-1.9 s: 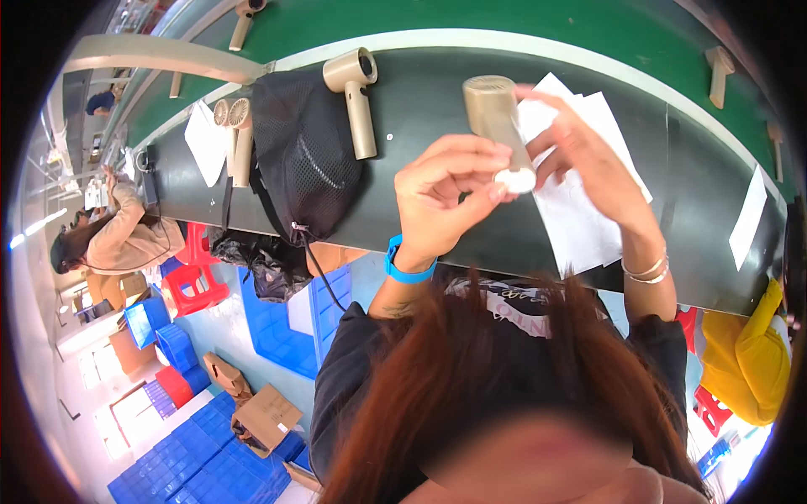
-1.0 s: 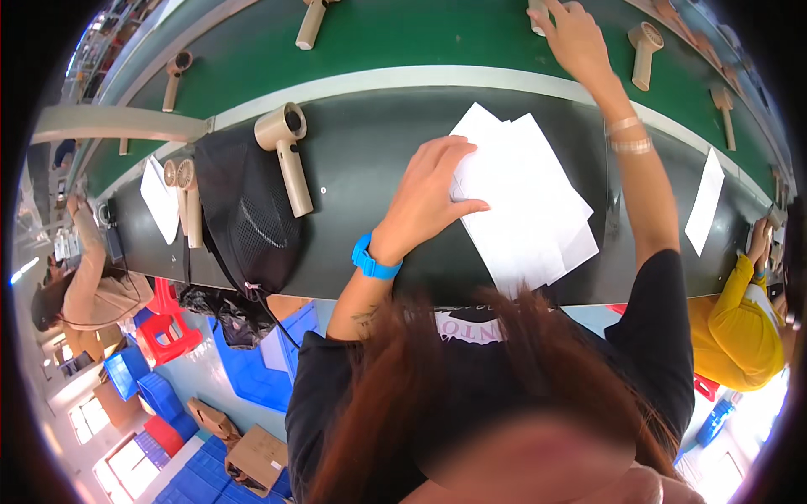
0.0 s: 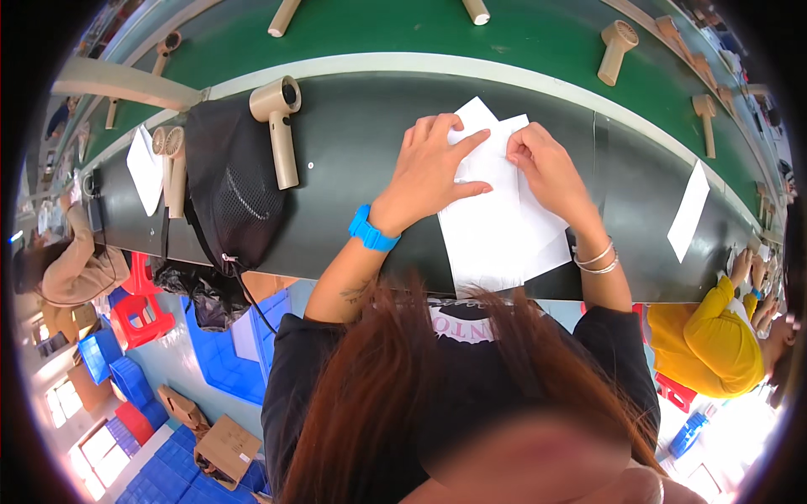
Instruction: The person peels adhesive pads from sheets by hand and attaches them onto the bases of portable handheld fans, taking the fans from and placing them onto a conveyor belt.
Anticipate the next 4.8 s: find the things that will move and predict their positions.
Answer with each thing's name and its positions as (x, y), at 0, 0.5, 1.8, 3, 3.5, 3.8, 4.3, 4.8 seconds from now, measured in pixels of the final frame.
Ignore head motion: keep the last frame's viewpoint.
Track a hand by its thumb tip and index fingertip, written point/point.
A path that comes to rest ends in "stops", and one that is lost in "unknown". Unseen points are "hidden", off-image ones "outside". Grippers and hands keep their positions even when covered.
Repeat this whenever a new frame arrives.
gold handheld fan: (615, 50) (626, 46) (479, 163) (490, 167) (488, 163) (486, 146) (553, 28) (503, 12)
white oval adhesive pad: (507, 151) (674, 33) (516, 227) (520, 232) (505, 218) (503, 216) (505, 103) (498, 30)
left hand: (483, 186)/(485, 136) (484, 183)/(481, 127) (498, 237)/(513, 179) (500, 237)/(516, 192) (493, 228)/(507, 188) (491, 213)/(498, 184) (471, 167)/(472, 124) (475, 203)/(476, 146)
right hand: (516, 152)/(517, 149) (627, 55)/(668, 45) (534, 219)/(570, 179) (535, 221)/(562, 187) (547, 202)/(573, 158) (495, 203)/(480, 155) (548, 36)/(545, 15) (494, 174)/(494, 163)

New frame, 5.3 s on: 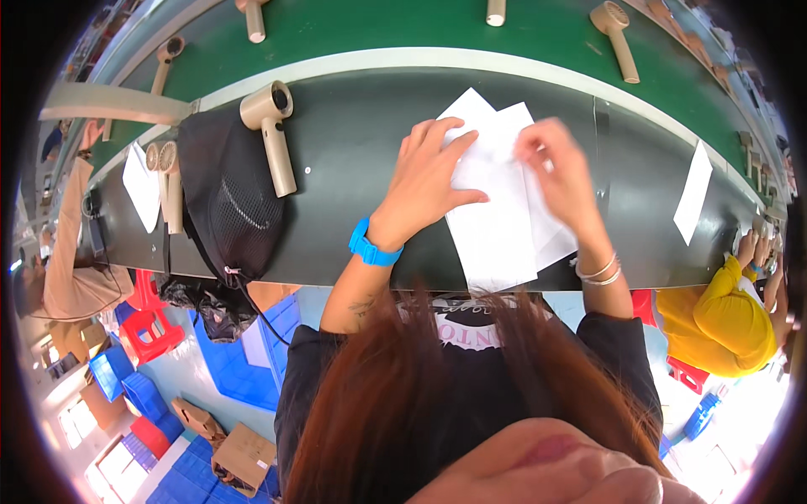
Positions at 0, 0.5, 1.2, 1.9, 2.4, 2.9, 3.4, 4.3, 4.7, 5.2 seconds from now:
gold handheld fan: (496, 10) (496, 10) (496, 10) (496, 10) (496, 10) (496, 10) outside (298, 21) stops
gold handheld fan: (615, 37) (636, 48) (470, 188) (499, 187) (478, 189) (292, 114) (303, 115) stops
gold handheld fan: (271, 130) (271, 130) (271, 130) (271, 130) (271, 130) (271, 130) (271, 130) (388, 99) (480, 142) (481, 146)
white oval adhesive pad: (507, 151) (681, 27) (558, 190) (523, 214) (550, 184) (547, 170) (557, 146) (550, 160) (551, 198) (505, 93)
left hand: (478, 195)/(472, 137) (476, 185)/(470, 137) (487, 188)/(501, 154) (505, 229)/(521, 180) (458, 199)/(482, 166) (314, 160)/(292, 148) (373, 24)/(351, 2) (377, 135)/(345, 100) (493, 174)/(499, 143) (493, 195)/(490, 152)
right hand: (531, 139)/(532, 134) (631, 53)/(670, 40) (563, 197)/(575, 180) (541, 213)/(575, 176) (557, 195)/(583, 166) (556, 175)/(576, 150) (571, 153)/(586, 135) (557, 160)/(574, 137) (561, 201)/(588, 168) (508, 171)/(508, 114)

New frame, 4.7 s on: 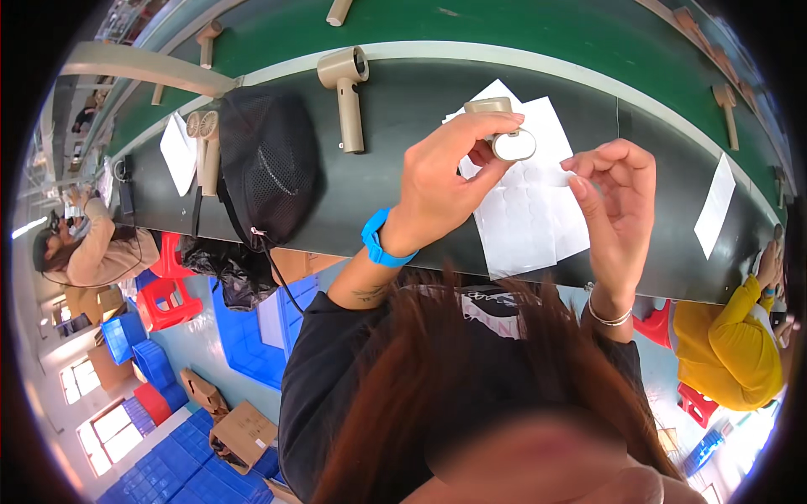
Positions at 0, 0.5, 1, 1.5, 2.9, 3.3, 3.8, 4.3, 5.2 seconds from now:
gold handheld fan: (497, 122) (500, 128) (477, 115) (476, 115) (480, 116) (470, 115) (488, 135) (468, 115) (496, 5)
white oval adhesive pad: (562, 175) (523, 82) (483, 80) (490, 80) (491, 83) (488, 83) hidden hidden outside
left hand: (510, 153)/(513, 121) (509, 173)/(506, 130) (514, 170)/(505, 130) (500, 155)/(503, 132) (490, 141)/(491, 96) (484, 138)/(485, 92) (472, 130)/(471, 90) (478, 132)/(478, 93) (438, 110)/(415, 63)
right hand: (572, 179)/(596, 148) (526, 156)/(524, 101) (502, 150)/(483, 117) (503, 149)/(478, 123) (497, 144)/(488, 113) (497, 150)/(486, 117) (493, 153)/(484, 122) (492, 155)/(482, 117) (513, 37)/(485, 8)

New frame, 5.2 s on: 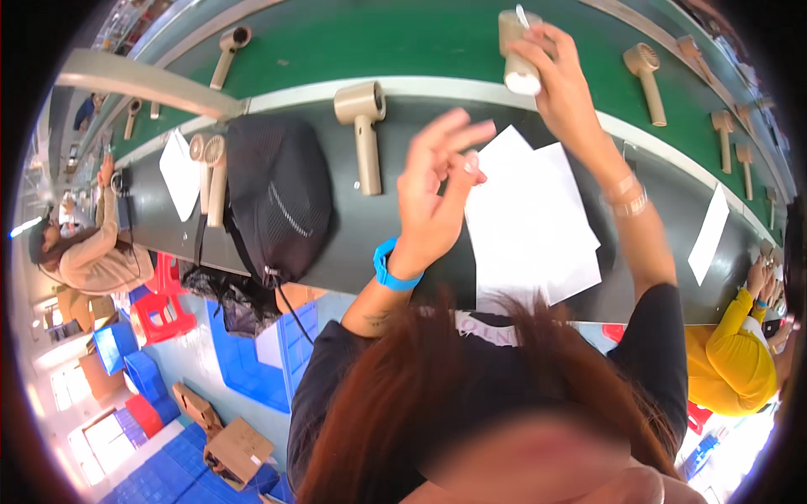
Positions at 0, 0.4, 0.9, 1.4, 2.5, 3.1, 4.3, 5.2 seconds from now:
gold handheld fan: (521, 50) (335, 20) stops
gold handheld fan: (647, 79) (647, 79) (597, 108) (506, 202) (511, 241) (522, 251) (557, 281) (574, 48)
white oval adhesive pad: (522, 16) (592, 49) (671, 109) (586, 278) (551, 407) (569, 400) (608, 382) (569, 67)
left hand: (464, 165)/(443, 114) (506, 233)/(514, 180) (532, 207)/(542, 161) (506, 199)/(508, 161) (506, 247)/(522, 208) (509, 245)/(527, 211) (519, 249)/(534, 223) (490, 188)/(487, 161)
right hand: (530, 81)/(508, 52) (594, 42)/(589, 7) (602, 130)/(659, 76) (534, 211)/(571, 144) (543, 240)/(570, 208) (545, 241)/(574, 212) (547, 247)/(578, 214) (562, 50)/(553, 29)

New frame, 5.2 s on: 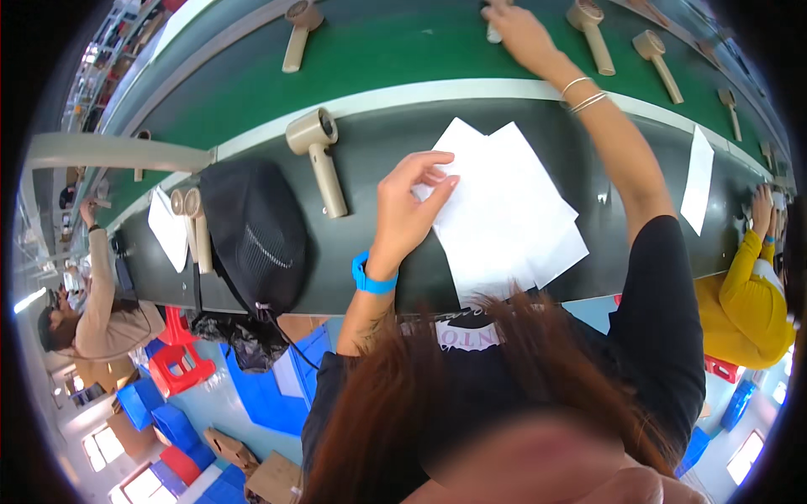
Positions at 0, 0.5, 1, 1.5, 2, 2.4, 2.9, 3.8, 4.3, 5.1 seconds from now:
gold handheld fan: (496, 18) (444, 16) stops
gold handheld fan: (590, 34) (590, 34) (590, 34) (590, 34) (555, 70) (470, 176) (460, 189) (468, 193) (469, 195) (473, 199)
white oval adhesive pad: (494, 38) (437, 39) (437, 39) (437, 39) (437, 39) (437, 39) hidden hidden hidden hidden
white oval adhesive pad: hidden hidden (496, 169) (510, 107) outside (529, 145) (514, 226) (509, 235) stops
left hand: (449, 182)/(438, 156) (486, 218)/(470, 151) (489, 217)/(473, 150) (481, 222)/(465, 153) (467, 193)/(454, 144) (482, 195)/(477, 154) (495, 237)/(496, 187) (501, 246)/(508, 196) stops
right hand: (496, 25)/(481, 6) (500, 165)/(498, 154) (500, 160)/(499, 156) (528, 106)/(528, 91) (548, 56)/(591, 8) (538, 176)/(550, 144) (535, 222)/(555, 180) (530, 226)/(559, 193) stops

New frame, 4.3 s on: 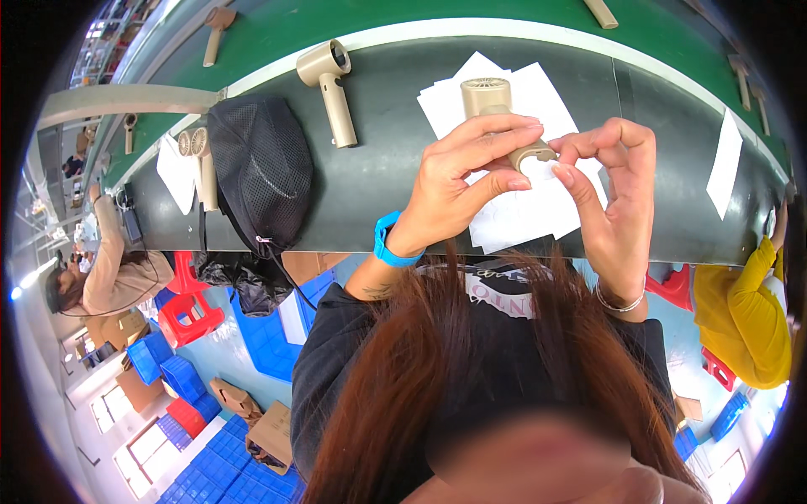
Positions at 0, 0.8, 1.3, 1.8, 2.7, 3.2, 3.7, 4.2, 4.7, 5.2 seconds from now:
gold handheld fan: (329, 86) (329, 86) (329, 86) (329, 86) (329, 86) (329, 86) (285, 81) (287, 93) stops
gold handheld fan: (494, 108) (500, 107) (508, 103) (515, 102) (502, 101) (454, 38) outside outside stops
gold handheld fan: (601, 13) (601, 13) (601, 13) (601, 13) (601, 13) (601, 13) (601, 13) (601, 13) (601, 13) outside
white oval adhesive pad: (537, 168) (542, 168) (543, 166) (542, 162) (542, 170) (553, 98) (556, 35) outside stops
white oval adhesive pad: hidden hidden hidden hidden hidden hidden hidden hidden (515, 139) (570, 131)
left hand: (527, 187)/(536, 133) (531, 184)/(540, 132) (532, 182)/(543, 132) (529, 177)/(541, 137) (527, 179)/(540, 147) (522, 161)/(513, 135) (328, 110)/(319, 86) (506, 167)/(500, 107) (504, 168)/(496, 107) outside
right hand: (558, 167)/(590, 135) (561, 162)/(595, 135) (562, 163)/(598, 134) (559, 166)/(596, 131) (564, 173)/(577, 130) (535, 69)/(507, 64) outside (523, 133)/(525, 120) (530, 135)/(535, 130) (586, 133)/(590, 129)

